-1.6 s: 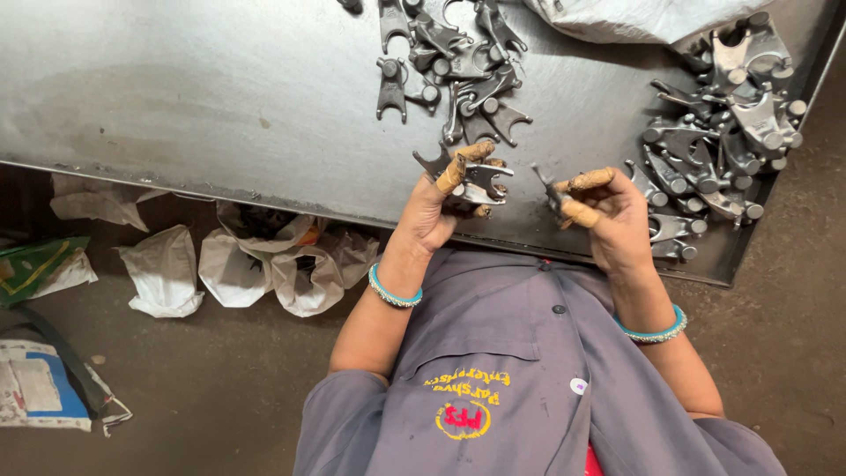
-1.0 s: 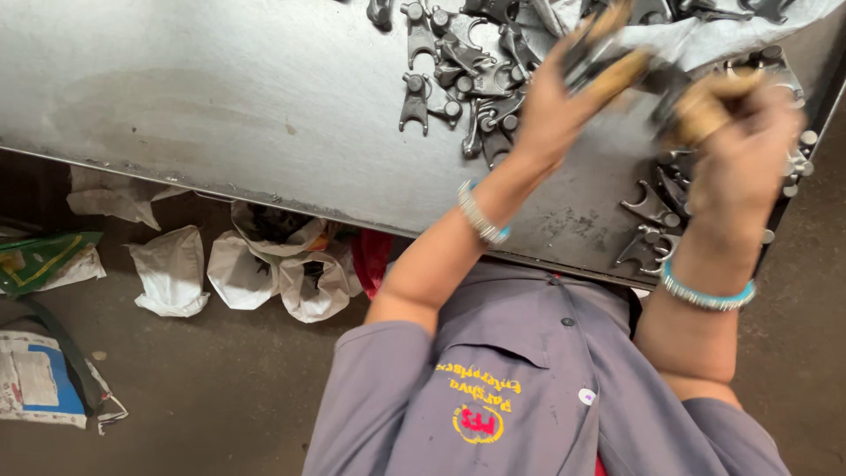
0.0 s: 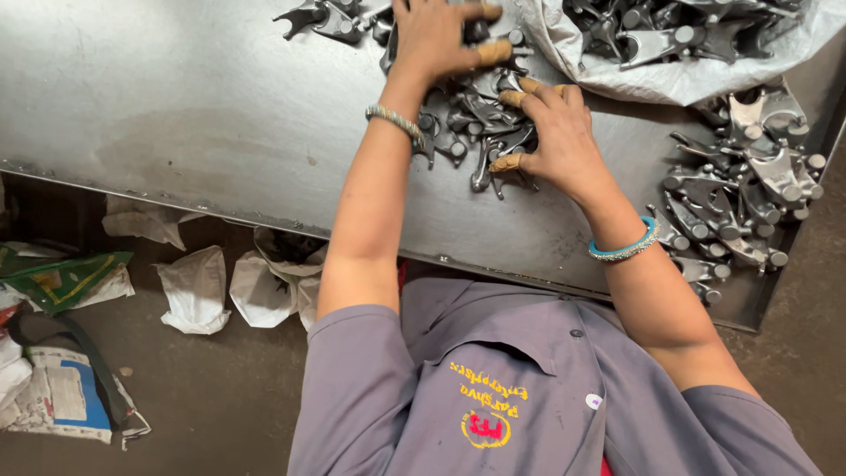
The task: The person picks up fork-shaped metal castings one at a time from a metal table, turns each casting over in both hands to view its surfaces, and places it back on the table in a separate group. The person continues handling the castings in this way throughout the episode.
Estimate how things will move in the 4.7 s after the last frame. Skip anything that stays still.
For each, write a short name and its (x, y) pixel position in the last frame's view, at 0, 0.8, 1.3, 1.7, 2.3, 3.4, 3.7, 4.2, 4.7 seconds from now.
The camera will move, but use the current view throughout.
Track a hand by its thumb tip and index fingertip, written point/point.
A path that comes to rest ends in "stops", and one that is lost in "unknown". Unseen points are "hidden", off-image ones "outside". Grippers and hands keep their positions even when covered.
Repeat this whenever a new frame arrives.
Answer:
fork-shaped metal casting: hidden (581, 225) (587, 215) (586, 227) (571, 228) (561, 214) (587, 218) (608, 208) (573, 220)
bunch of fork-shaped metal castings: hidden hidden hidden hidden (529, 229) (496, 228) (504, 227) (531, 221) (522, 241)
left hand: (511, 63)/(499, 19) (504, 209)/(477, 165) (530, 235)/(490, 172) (529, 224)/(498, 160) (540, 230)/(542, 218) (519, 234)/(510, 208) (528, 232)/(516, 200) (551, 221)/(554, 204) (510, 200)/(550, 214)
right hand: (501, 164)/(506, 94) (568, 247)/(573, 204) (588, 227)/(600, 201) (620, 230)/(609, 199) (589, 222)/(585, 221) (564, 234)/(573, 203) (599, 238)/(616, 213) (636, 218)/(619, 216) (579, 230)/(590, 211)

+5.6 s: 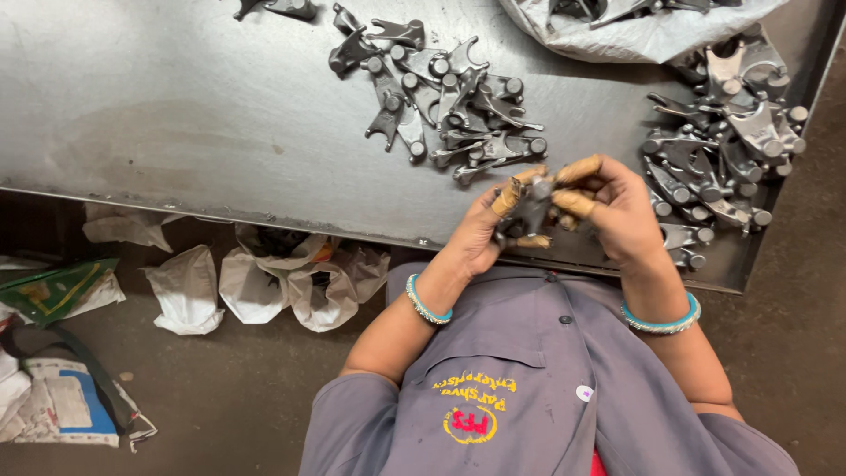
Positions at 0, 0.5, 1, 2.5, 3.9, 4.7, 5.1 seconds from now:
bunch of fork-shaped metal castings: (512, 225) (429, 179) (466, 193) (481, 217) (457, 202) (500, 217) (477, 202)
fork-shaped metal casting: (521, 147) (516, 149) (571, 184) (586, 174) (475, 182) hidden hidden
fork-shaped metal casting: hidden hidden (523, 176) (523, 176) (527, 193) stops
left hand: (511, 191)/(527, 180) (457, 189)/(436, 142) (487, 216)/(474, 168) (480, 195)/(502, 186) (418, 184)/(464, 163) (487, 206)/(508, 177) (454, 196)/(477, 164)
right hand: (570, 193)/(570, 175) (527, 174)/(533, 153) (584, 190)/(588, 179) (582, 192)/(593, 158) (514, 203)/(531, 183) (539, 201)/(542, 186) (539, 217)/(549, 184)

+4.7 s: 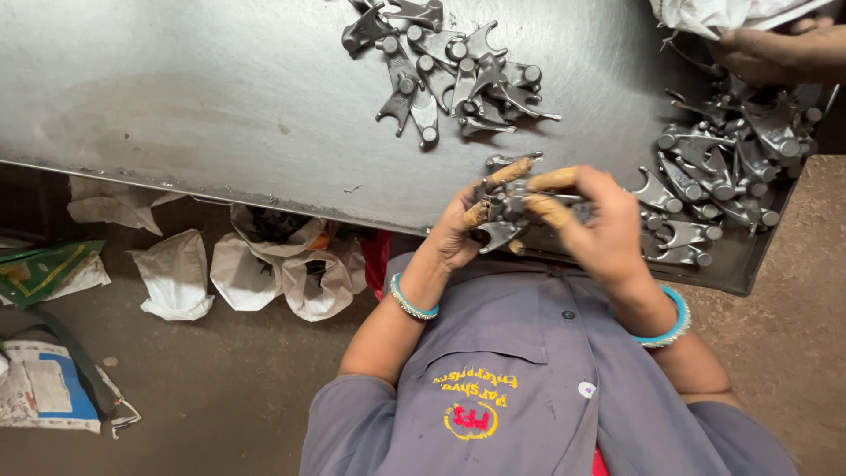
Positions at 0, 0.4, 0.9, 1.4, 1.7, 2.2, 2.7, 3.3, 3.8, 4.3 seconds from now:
bunch of fork-shaped metal castings: (500, 214) (477, 199) (478, 197) (480, 198) (479, 199) (489, 205) (505, 199) (571, 10) outside hidden
fork-shaped metal casting: (535, 201) (534, 196) (555, 209) (539, 208) (546, 199) (577, 187) (575, 176) (616, 20) outside outside
left hand: (487, 204)/(509, 175) (455, 192)/(479, 161) (459, 190)/(477, 163) (459, 191)/(476, 166) (458, 193)/(475, 166) (470, 197)/(484, 172) (486, 185)/(507, 164) outside outside unknown
right hand: (540, 200)/(543, 186) (539, 216)/(550, 184) (538, 218)/(550, 203) (550, 226)/(564, 193) (550, 216)/(572, 192) (613, 186)/(597, 186) (604, 178)/(599, 176) (635, 14)/(643, 11) outside outside

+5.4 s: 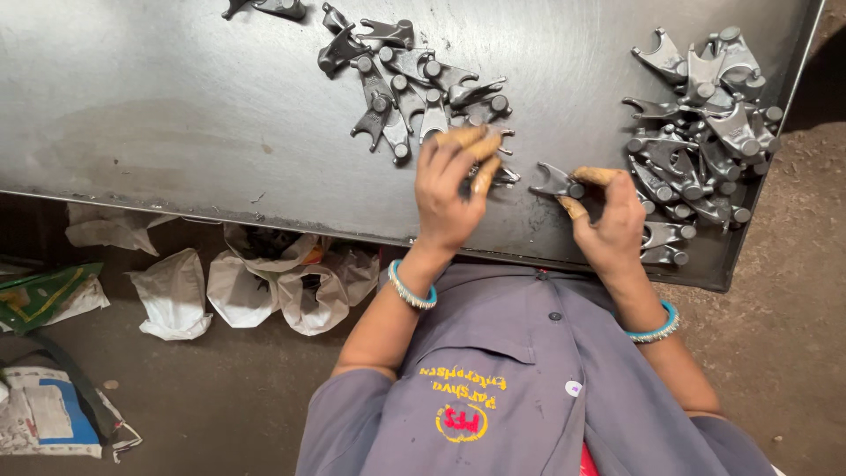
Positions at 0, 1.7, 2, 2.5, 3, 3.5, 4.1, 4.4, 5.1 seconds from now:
fork-shaped metal casting: (558, 184) (698, 170) hidden hidden hidden hidden hidden hidden hidden
cluster of fork-shaped metal castings: (268, 7) outside (315, 43) (390, 118) (392, 113) (392, 113) (392, 113) hidden hidden
fork-shaped metal casting: hidden (487, 180) (487, 180) (495, 202) (565, 184) (566, 183) (576, 197) (655, 206) hidden
fork-shaped metal casting: hidden hidden hidden hidden hidden outside (348, 67) (364, 113) (360, 109)
left hand: (493, 162)/(494, 140) outside unknown
right hand: (564, 198)/(586, 174) (696, 196)/(721, 196) (644, 197)/(670, 191) (518, 206)/(520, 192) (580, 214)/(590, 176) (571, 193)/(586, 166) (598, 204)/(596, 165) (648, 208)/(682, 187) (488, 238)/(481, 215)

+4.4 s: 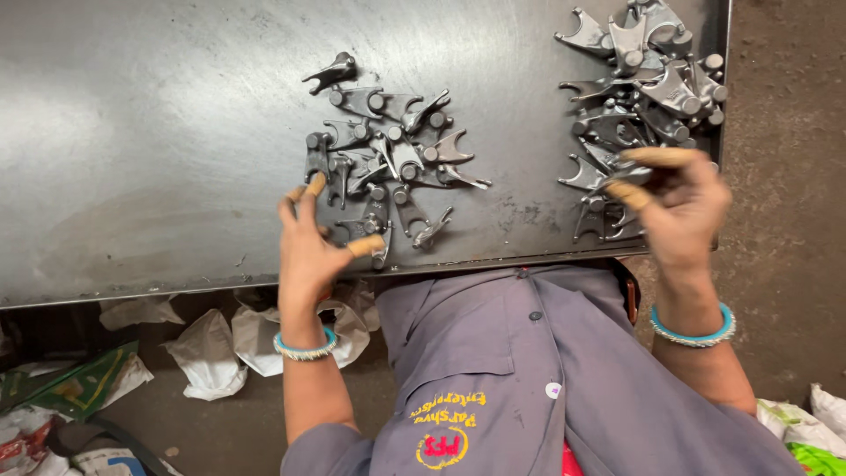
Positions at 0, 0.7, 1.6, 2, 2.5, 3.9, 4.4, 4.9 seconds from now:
fork-shaped metal casting: (432, 229) (428, 232) (537, 189) (546, 192) (541, 194) (518, 160) (512, 177) (517, 187)
left hand: (379, 245)/(318, 182) (417, 246)/(328, 180) (485, 192)/(407, 135) (485, 205)/(457, 166) (509, 216)/(512, 206) (466, 215)/(448, 197) (460, 214)/(444, 198) (459, 217)/(444, 197)
right hand: (611, 183)/(638, 156) (460, 249)/(445, 229) (534, 201)/(528, 174) (577, 186)/(575, 149) (563, 194)/(561, 189) (536, 173)/(544, 157) (529, 187)/(513, 148) (526, 210)/(544, 173)

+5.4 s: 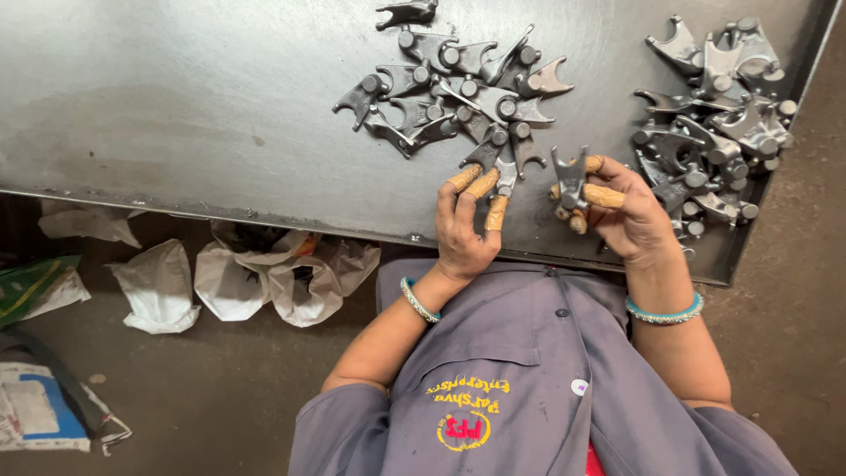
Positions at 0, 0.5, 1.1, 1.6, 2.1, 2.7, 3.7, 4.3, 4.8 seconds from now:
fork-shaped metal casting: (526, 145) (523, 139) (568, 168) (578, 70) hidden hidden hidden hidden hidden
fork-shaped metal casting: (526, 112) (526, 112) (526, 112) (526, 112) (528, 120) (557, 135) hidden hidden hidden
fork-shaped metal casting: (520, 71) (520, 71) (520, 71) (520, 71) (520, 71) (520, 71) (574, 113) (545, 183) (574, 164)
left hand: (499, 200)/(490, 177) (504, 200)/(472, 155) (513, 204)/(480, 151) (517, 199)/(481, 147) stops
right hand: (594, 189)/(577, 168) (508, 158)/(527, 117) (590, 153)/(586, 132) (589, 74)/(592, 45) (531, 135)/(544, 109) (557, 105)/(552, 89) (599, 125)/(610, 102) (533, 203)/(535, 156) (595, 148)/(593, 127)

